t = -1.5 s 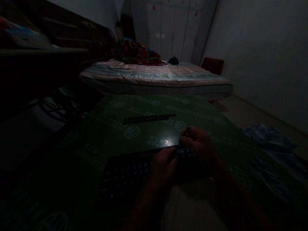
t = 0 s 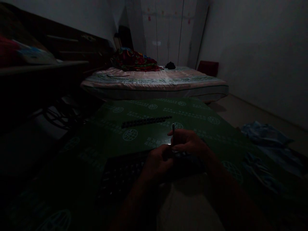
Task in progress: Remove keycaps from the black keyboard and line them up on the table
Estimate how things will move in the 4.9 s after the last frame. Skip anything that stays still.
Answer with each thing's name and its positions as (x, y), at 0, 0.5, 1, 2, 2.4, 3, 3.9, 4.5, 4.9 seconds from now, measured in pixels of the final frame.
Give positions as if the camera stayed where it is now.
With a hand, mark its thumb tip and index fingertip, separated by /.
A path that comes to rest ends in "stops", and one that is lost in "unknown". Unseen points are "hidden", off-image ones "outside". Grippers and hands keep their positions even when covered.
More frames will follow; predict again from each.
black keycap puller with metal ends: (173, 139) (173, 138) (175, 134) (176, 138) (176, 137) (178, 139) (181, 138) (179, 139) (179, 134)
left hand: (172, 159)/(174, 154) (173, 158)/(174, 146) (175, 150)/(176, 139) (178, 151)/(178, 142) (176, 152)/(177, 141) (177, 152)/(178, 142) (174, 153)/(177, 149) (179, 149)/(180, 137) (174, 149)/(178, 143)
right hand: (174, 150)/(169, 136) (173, 150)/(168, 134) (177, 147)/(170, 128) (179, 148)/(171, 129) (179, 149)/(170, 131) (180, 148)/(174, 140) (182, 148)/(178, 142) (180, 148)/(176, 143) (179, 147)/(176, 140)

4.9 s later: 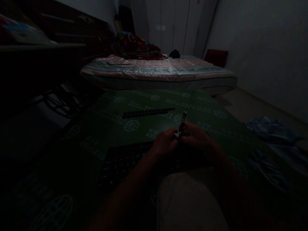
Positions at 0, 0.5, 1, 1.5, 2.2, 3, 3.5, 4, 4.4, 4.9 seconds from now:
black keycap puller with metal ends: (181, 126) (168, 128) (167, 129) (181, 136) (180, 141) stops
left hand: (176, 142)/(180, 135) (164, 149)/(169, 148) (159, 150)/(162, 151) (161, 151)/(163, 153) (172, 148)/(173, 146) (175, 146)/(175, 147) stops
right hand: (181, 139)/(178, 132) (180, 132)/(176, 124) (170, 132)/(167, 130) (181, 134)/(181, 135) (181, 140)/(181, 139) (181, 141)/(181, 142) (181, 141)/(181, 143) (180, 143)/(180, 146) (180, 141)/(180, 144) (182, 138)/(182, 142)

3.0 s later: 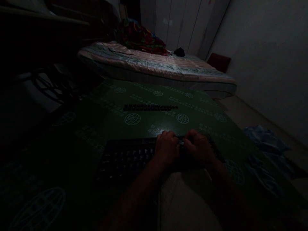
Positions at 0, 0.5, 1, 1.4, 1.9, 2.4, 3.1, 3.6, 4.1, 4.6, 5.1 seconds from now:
right hand: (185, 140)/(185, 141) (185, 140)/(185, 142) (184, 142)/(183, 145) (185, 140)/(184, 143) (187, 138)/(186, 141) (184, 140)/(183, 142) (181, 143)/(179, 144) (180, 143)/(178, 144) (182, 144)/(180, 148) (180, 141)/(178, 144) (182, 138)/(180, 144)

